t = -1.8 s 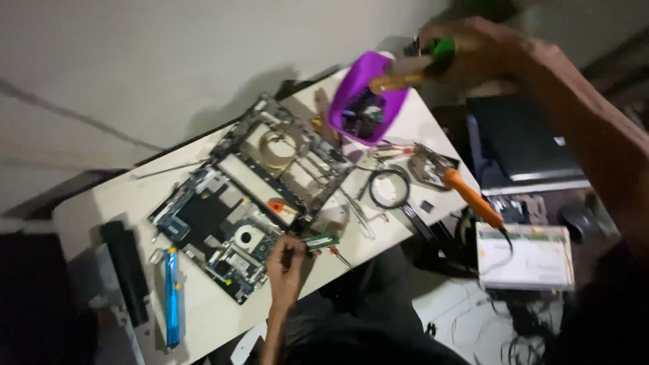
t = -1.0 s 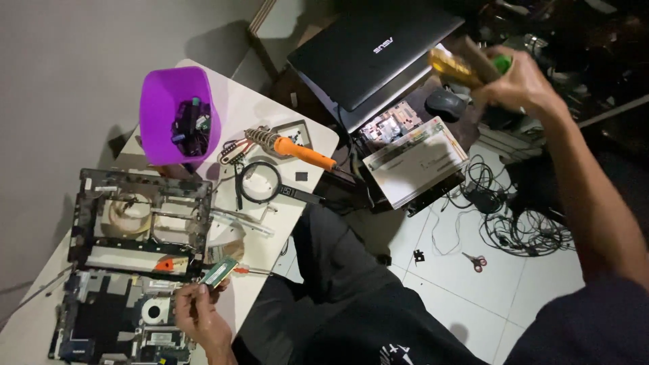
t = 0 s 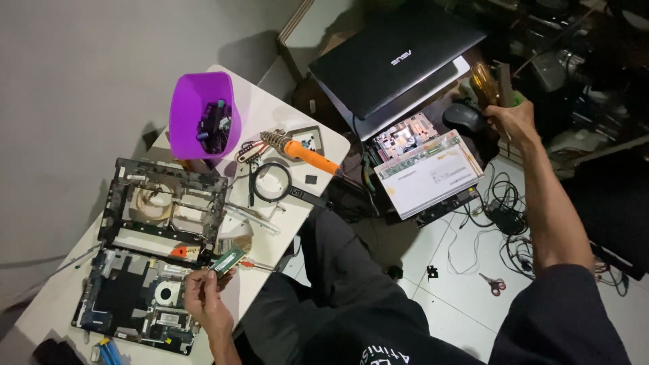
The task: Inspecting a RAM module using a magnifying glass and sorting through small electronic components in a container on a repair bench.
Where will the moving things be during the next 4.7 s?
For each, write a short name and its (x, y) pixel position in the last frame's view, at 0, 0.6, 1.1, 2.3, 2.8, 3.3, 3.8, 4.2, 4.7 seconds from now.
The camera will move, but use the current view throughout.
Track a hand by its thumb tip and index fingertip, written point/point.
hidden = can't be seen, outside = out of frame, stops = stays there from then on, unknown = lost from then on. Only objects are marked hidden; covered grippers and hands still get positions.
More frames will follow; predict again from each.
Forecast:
purple plastic container: (205, 115) (205, 115) (205, 115) (205, 115) (205, 115) (205, 115) (191, 117) stops
green RAM module: (227, 262) (228, 266) (217, 272) (213, 269) (211, 267) (211, 260) stops
bunch of hand tools with amber-handled screwdriver: (496, 93) (495, 92) (492, 149) (312, 325) (302, 332) stops
left hand: (212, 274)/(211, 274) (212, 281)/(213, 279) (203, 287)/(205, 286) (201, 283)/(202, 283) (200, 279)/(201, 279) (195, 268)/(203, 274) (198, 271)/(199, 271) stops
right hand: (488, 111)/(495, 101) (486, 112)/(495, 100) (486, 170)/(485, 155) (313, 325)/(306, 316) (301, 337)/(280, 339) (205, 119)/(187, 114) (188, 105)/(176, 103) (203, 115)/(197, 114) (205, 123)/(212, 103)

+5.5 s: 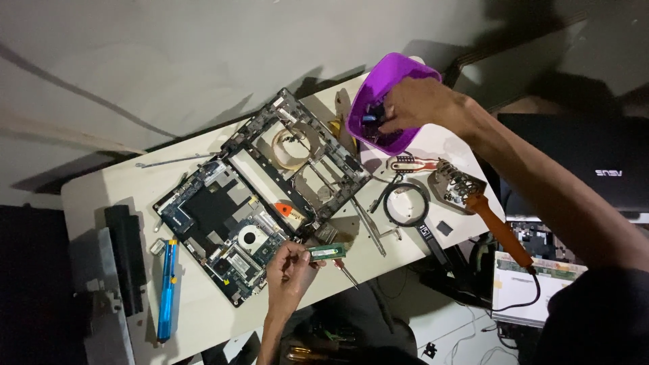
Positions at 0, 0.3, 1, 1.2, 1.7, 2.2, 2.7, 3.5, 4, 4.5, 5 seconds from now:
purple plastic container: (390, 103) (390, 103) (393, 112) (389, 111) (392, 110) (393, 109) (390, 107) (391, 118) (391, 121) (393, 116) (390, 127)
right hand: (387, 127)/(401, 120) (404, 118)/(399, 111) (390, 81)/(397, 69) (395, 80)/(404, 69) (401, 80)/(405, 67) (402, 82)/(401, 71) (405, 111)/(392, 97) (414, 82)/(417, 79) (411, 85)/(414, 80) (412, 82)/(414, 77) (404, 92)/(411, 85)

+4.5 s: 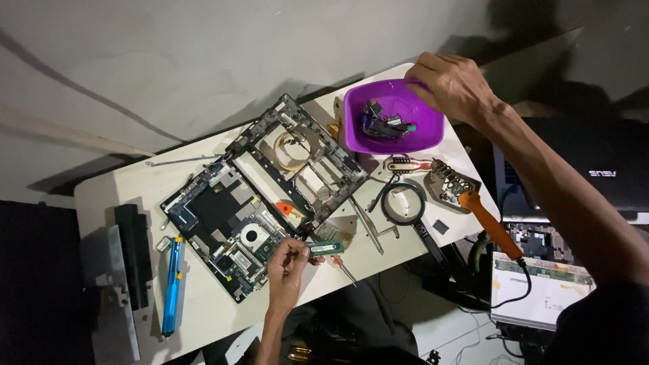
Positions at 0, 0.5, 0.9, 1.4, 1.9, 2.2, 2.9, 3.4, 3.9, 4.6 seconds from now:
right hand: (411, 83)/(414, 78) (404, 92)/(411, 86) (403, 90)/(409, 83) (416, 85)/(413, 76) (401, 132)/(389, 116) (400, 115)/(386, 105) (396, 101)/(389, 84) (418, 86)/(414, 79) stops

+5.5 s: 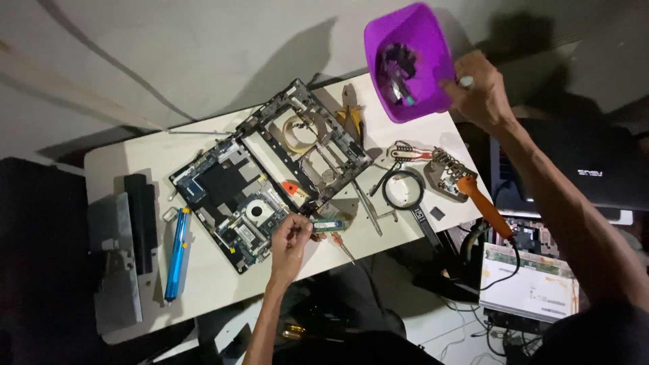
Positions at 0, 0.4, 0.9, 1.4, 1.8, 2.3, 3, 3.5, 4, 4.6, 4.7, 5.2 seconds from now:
purple plastic container: (410, 63) (398, 108) (346, 237) (338, 242) (332, 240) (326, 248) (332, 249) (331, 251) (330, 248) (329, 237) stops
green RAM module: (327, 225) (326, 226) (288, 249) hidden hidden hidden hidden hidden hidden hidden hidden hidden
black stick-shaped tool with teal tip: (400, 86) (400, 86) (400, 86) (400, 86) (400, 86) (365, 161) (324, 250) (321, 246) (324, 245) (322, 222) stops
left hand: (313, 227)/(313, 228) (310, 229)/(311, 230) (281, 243)/(284, 256) (279, 251)/(291, 251) (291, 265)/(300, 252) (286, 254)/(280, 234) (283, 252)/(289, 234) (284, 250)/(292, 233) (283, 248)/(295, 233) (284, 243)/(295, 233) (284, 243)/(295, 233) (286, 246)/(299, 242)
right hand: (446, 78)/(457, 75) (454, 131)/(456, 124) (373, 274)/(388, 265) (337, 294)/(352, 291) (323, 293)/(339, 299) (347, 283)/(360, 284) (329, 273)/(325, 252) (320, 266)/(311, 237) (330, 256)/(323, 230) (343, 230)/(331, 218) stops

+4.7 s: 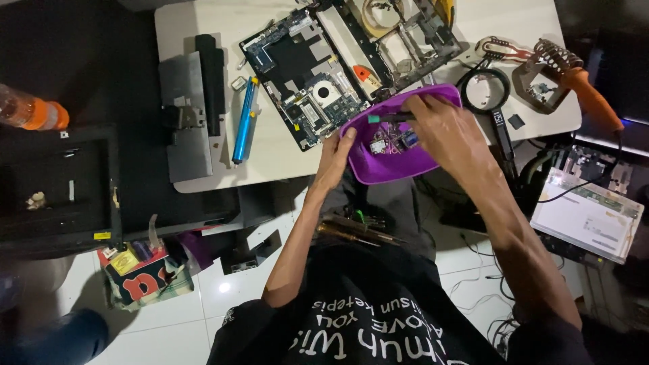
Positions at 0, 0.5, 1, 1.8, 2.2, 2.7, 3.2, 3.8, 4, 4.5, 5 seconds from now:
left hand: (353, 132)/(361, 130) (357, 133)/(366, 137) (358, 134)/(365, 141) (357, 131)/(363, 147) (356, 131)/(364, 143) (356, 131)/(364, 132) (354, 133)/(361, 139) (356, 129)/(366, 138) (353, 132)/(362, 139) (358, 130)/(365, 143) (355, 128)/(357, 149)
right hand: (422, 123)/(411, 106) (419, 125)/(408, 106) (415, 124)/(408, 108) (415, 131)/(412, 125) (407, 147)/(407, 135) (414, 135)/(411, 131) (412, 149)/(408, 142) (423, 144)/(416, 134) (439, 154)/(438, 145) (367, 237)/(360, 207) (356, 223)/(351, 209)

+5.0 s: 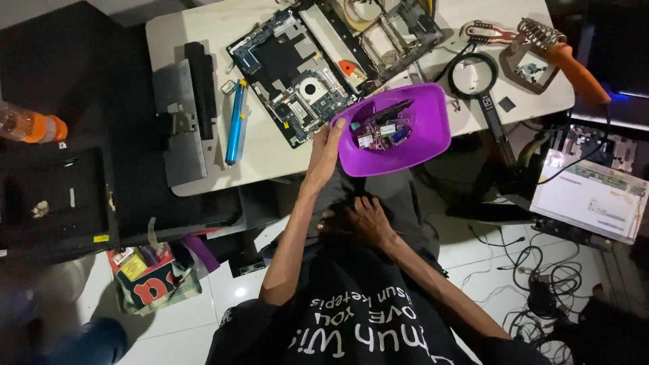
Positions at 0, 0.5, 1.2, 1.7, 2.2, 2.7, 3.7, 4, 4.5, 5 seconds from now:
bunch of hand tools with amber-handled screwdriver: (353, 223) (351, 222) (348, 220) (348, 218) (348, 216) (349, 215) (357, 212) (377, 212) (411, 208) (493, 194)
right hand: (354, 219)/(348, 205) (356, 224)/(354, 208) (352, 234)/(352, 206) (353, 225)/(360, 218) (353, 217)/(349, 199) (359, 206)/(349, 205) (358, 224)/(359, 219) (372, 224)/(374, 218) (400, 213)/(403, 209) (465, 203)/(478, 183)

